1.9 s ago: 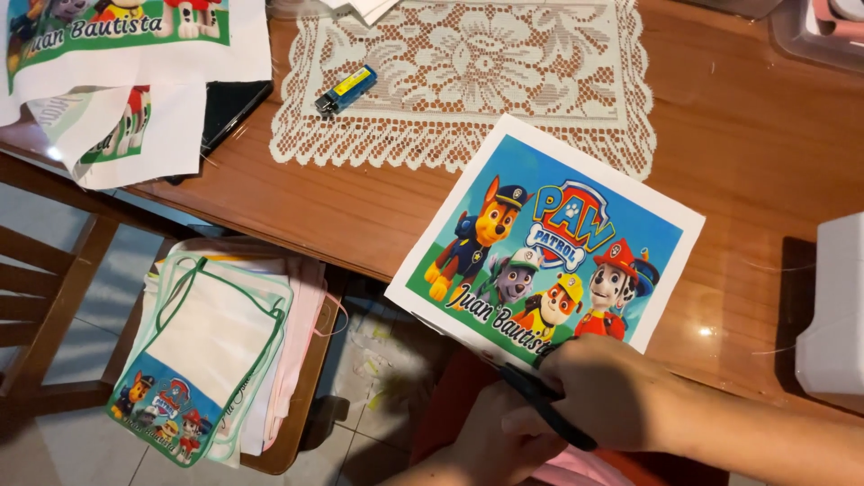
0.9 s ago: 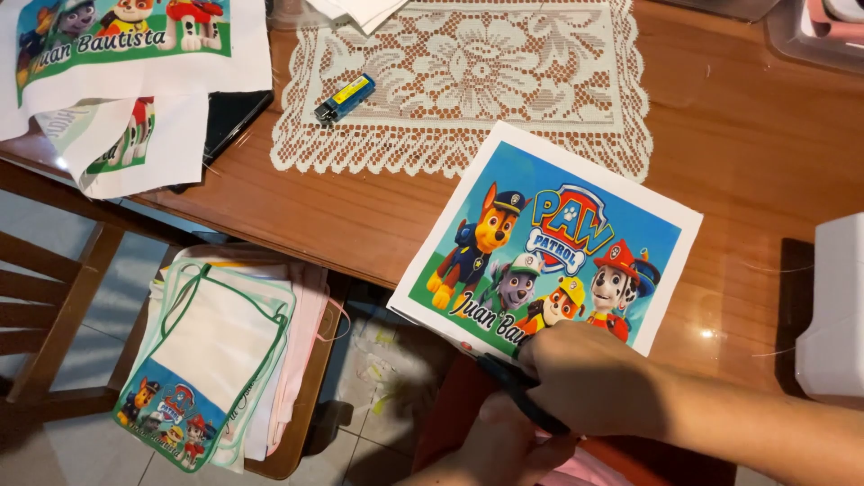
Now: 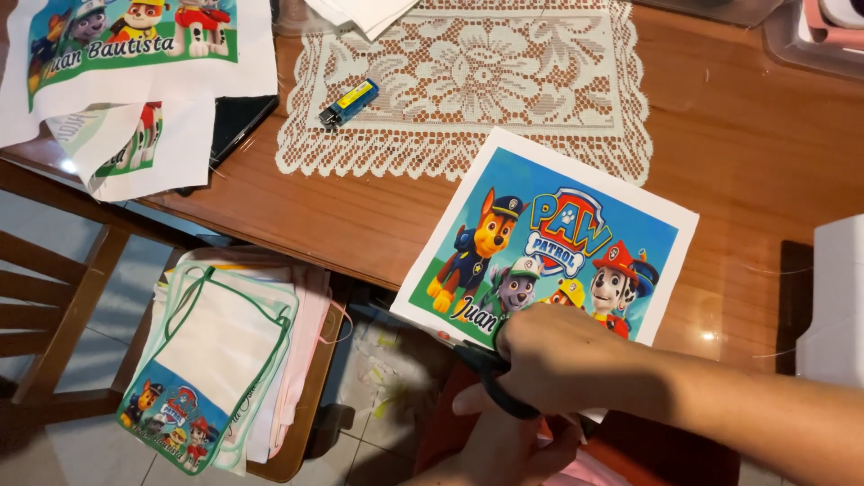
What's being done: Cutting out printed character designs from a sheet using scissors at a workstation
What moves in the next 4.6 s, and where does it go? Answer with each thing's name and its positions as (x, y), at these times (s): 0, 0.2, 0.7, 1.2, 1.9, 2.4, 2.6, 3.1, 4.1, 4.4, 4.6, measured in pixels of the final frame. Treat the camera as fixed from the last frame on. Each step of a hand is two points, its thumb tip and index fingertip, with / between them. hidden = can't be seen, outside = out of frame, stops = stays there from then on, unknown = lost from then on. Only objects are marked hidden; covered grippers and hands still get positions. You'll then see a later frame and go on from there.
Paw Patrol printed fabric square: (545, 265) (546, 263) (545, 264) (541, 250) (543, 218) (516, 211) (519, 213) (543, 216) (554, 222) stops
black-handled scissors: (478, 362) (478, 356) (472, 353) (533, 332) (525, 158) (537, 174) (598, 201) (641, 467) (585, 437) stops
left hand: (550, 433)/(554, 424) (565, 431)/(572, 425) (564, 436)/(577, 437) (444, 368)/(440, 374) (496, 340)/(475, 282) (402, 301)/(433, 317) (439, 317)/(453, 325) (504, 352)/(505, 357) (528, 374)/(524, 385) stops
right hand: (459, 410)/(540, 390) (461, 403)/(535, 386) (451, 398)/(531, 367) (532, 368)/(563, 341) (534, 198)/(580, 171) (540, 206)/(566, 159) (569, 257)/(592, 242) outside/(628, 482) (556, 482)/outside (559, 482)/outside (564, 485)/outside

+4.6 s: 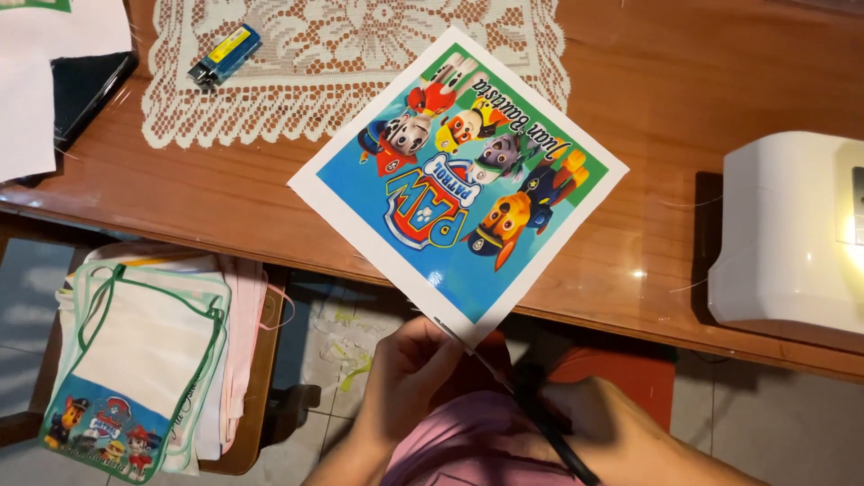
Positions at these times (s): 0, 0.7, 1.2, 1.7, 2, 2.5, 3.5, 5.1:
Paw Patrol printed fabric square: (459, 180) (461, 192) (468, 198) (468, 206) (467, 208) (467, 215) (471, 222) (479, 237)
black-handled scissors: (521, 397) (522, 397) (512, 388) (514, 391) (515, 386) (515, 387) (504, 378) (479, 373)
left hand: (460, 343)/(459, 356) (466, 355)/(461, 367) (472, 361)/(464, 379) (479, 372)/(476, 382) (482, 370)/(467, 385) (487, 378)/(479, 382) (505, 388)/(506, 380) (516, 385)/(520, 367)
right hand: (499, 443)/(566, 442) (493, 443)/(565, 442) (500, 444)/(554, 437) (502, 450)/(560, 433) (500, 443)/(559, 435) (501, 441)/(552, 435) (490, 429)/(525, 417) (472, 422)/(529, 412)

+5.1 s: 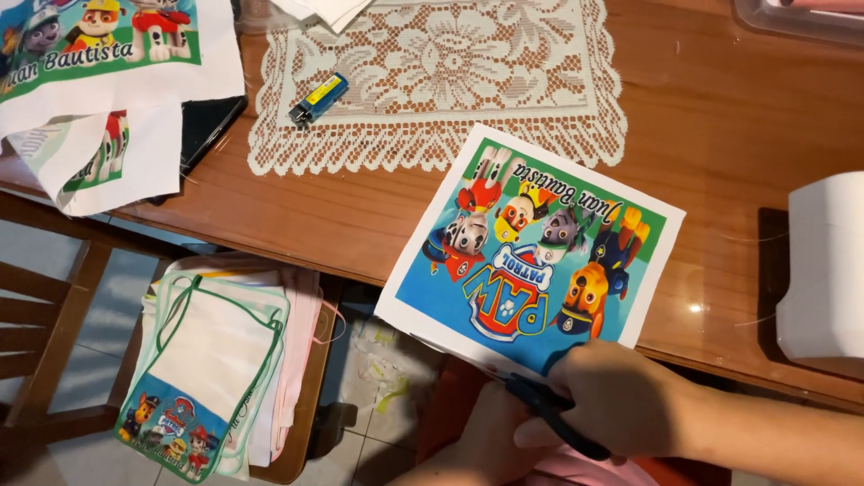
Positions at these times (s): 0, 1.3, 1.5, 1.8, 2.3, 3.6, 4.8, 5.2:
Paw Patrol printed fabric square: (533, 263) (537, 266) (537, 266) (540, 266) (537, 264) (528, 242) (523, 235) (551, 265)
black-handled scissors: (532, 394) (501, 382) (499, 379) (489, 372) (474, 361) (510, 228) (749, 376) (635, 346)
right hand: (524, 442)/(582, 437) (538, 409)/(555, 408) (532, 398)/(554, 402) (506, 402)/(549, 393) (457, 416)/(536, 389) (546, 276)/(569, 244) (711, 438)/(740, 390) (636, 414)/(674, 363)

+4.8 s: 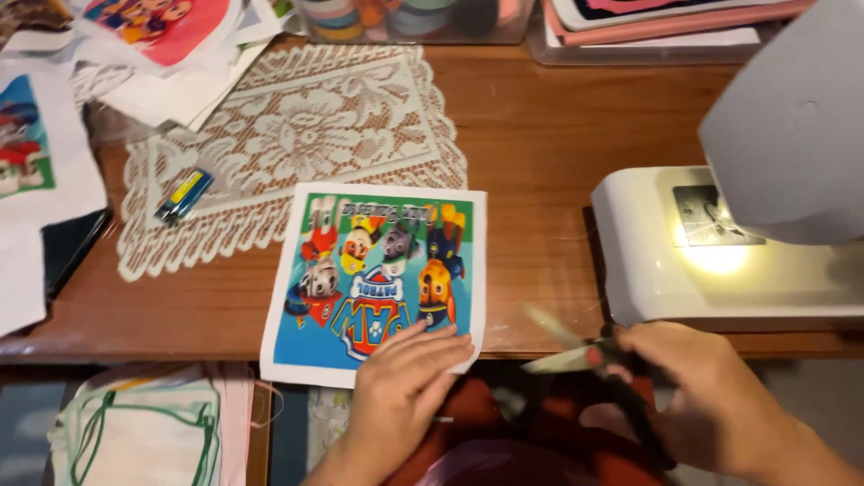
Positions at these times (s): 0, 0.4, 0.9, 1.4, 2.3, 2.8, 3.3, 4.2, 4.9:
Paw Patrol printed fabric square: (378, 283) (401, 306) (405, 305) (404, 306) (402, 313) (407, 318) (413, 321) (378, 257) (386, 293)
black-handled scissors: (601, 356) (517, 353) (506, 355) (517, 358) (514, 363) (514, 364) (528, 398) (606, 406) (507, 345)
left hand: (460, 365)/(471, 353) (443, 361)/(451, 360) (444, 361)/(448, 362) (444, 372)/(442, 369) (455, 379)/(461, 364) (458, 385)/(452, 383) (463, 379)/(463, 378) (355, 361)/(398, 342) (406, 357)/(421, 355)
right hand: (584, 421)/(597, 371) (528, 416)/(552, 359) (518, 414)/(556, 366) (536, 404)/(570, 375) (539, 416)/(583, 377) (540, 410)/(580, 372) (558, 421)/(600, 385) (642, 443)/(652, 434) (522, 403)/(560, 355)

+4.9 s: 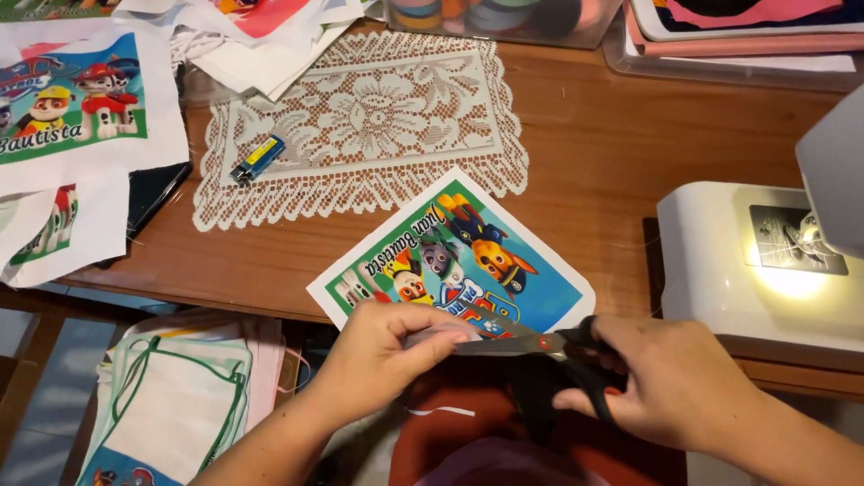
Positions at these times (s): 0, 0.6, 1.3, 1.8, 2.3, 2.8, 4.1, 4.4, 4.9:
Paw Patrol printed fabric square: (448, 274) (454, 280) (457, 288) (461, 300) (464, 311) (467, 314) (461, 249) (462, 253) (467, 272)
black-handled scissors: (551, 346) (528, 344) (541, 355) (544, 362) (550, 364) (553, 356) (618, 426) (594, 366) (540, 343)
left hand: (462, 339)/(475, 339) (489, 352)/(501, 347) (472, 364)/(477, 362) (479, 375)/(474, 374) (486, 381)/(463, 388) (492, 378)/(478, 377) (449, 346)/(486, 335) (462, 334)/(472, 322) (466, 347)/(484, 335)
right hand: (562, 405)/(606, 364) (535, 401)/(579, 356) (559, 398)/(605, 376) (565, 408)/(612, 376) (575, 408)/(619, 371) (589, 379)/(628, 357) (650, 429)/(660, 435) (599, 411)/(648, 371) (544, 389)/(597, 356)

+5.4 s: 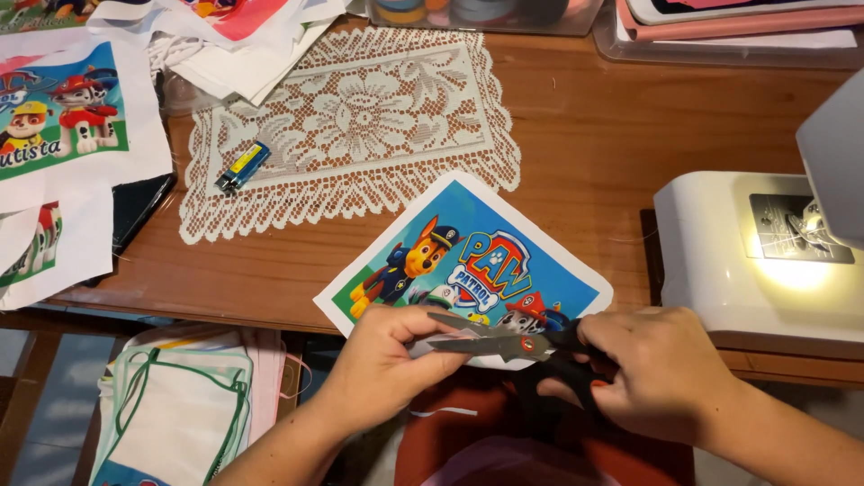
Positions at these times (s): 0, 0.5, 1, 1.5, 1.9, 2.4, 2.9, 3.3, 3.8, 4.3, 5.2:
Paw Patrol printed fabric square: (462, 277) (466, 287) (466, 300) (467, 312) (472, 313) (452, 255) (454, 253) (459, 257) (461, 277) (463, 281) (462, 306)
black-handled scissors: (537, 346) (552, 351) (553, 361) (552, 364) (599, 413) (634, 413) (630, 407) (597, 369) (526, 348) (524, 351) (533, 366)
left hand: (463, 354)/(480, 343) (472, 357)/(472, 362) (479, 372)/(481, 363) (486, 380)/(468, 386) (498, 381)/(497, 376) (459, 282)/(451, 226) (387, 343)/(426, 323) (433, 343)/(449, 335) (463, 353)/(470, 346) (469, 361)/(476, 355) (474, 379)/(476, 378)
right hand: (544, 388)/(599, 363) (565, 392)/(614, 369) (569, 401)/(627, 377) (574, 406)/(624, 376) (625, 433)/(648, 429) (610, 458)/(667, 449) (656, 442)/(673, 432) (594, 432)/(629, 386) (534, 398)/(580, 354) (533, 399)/(583, 364) (549, 409)/(602, 381)

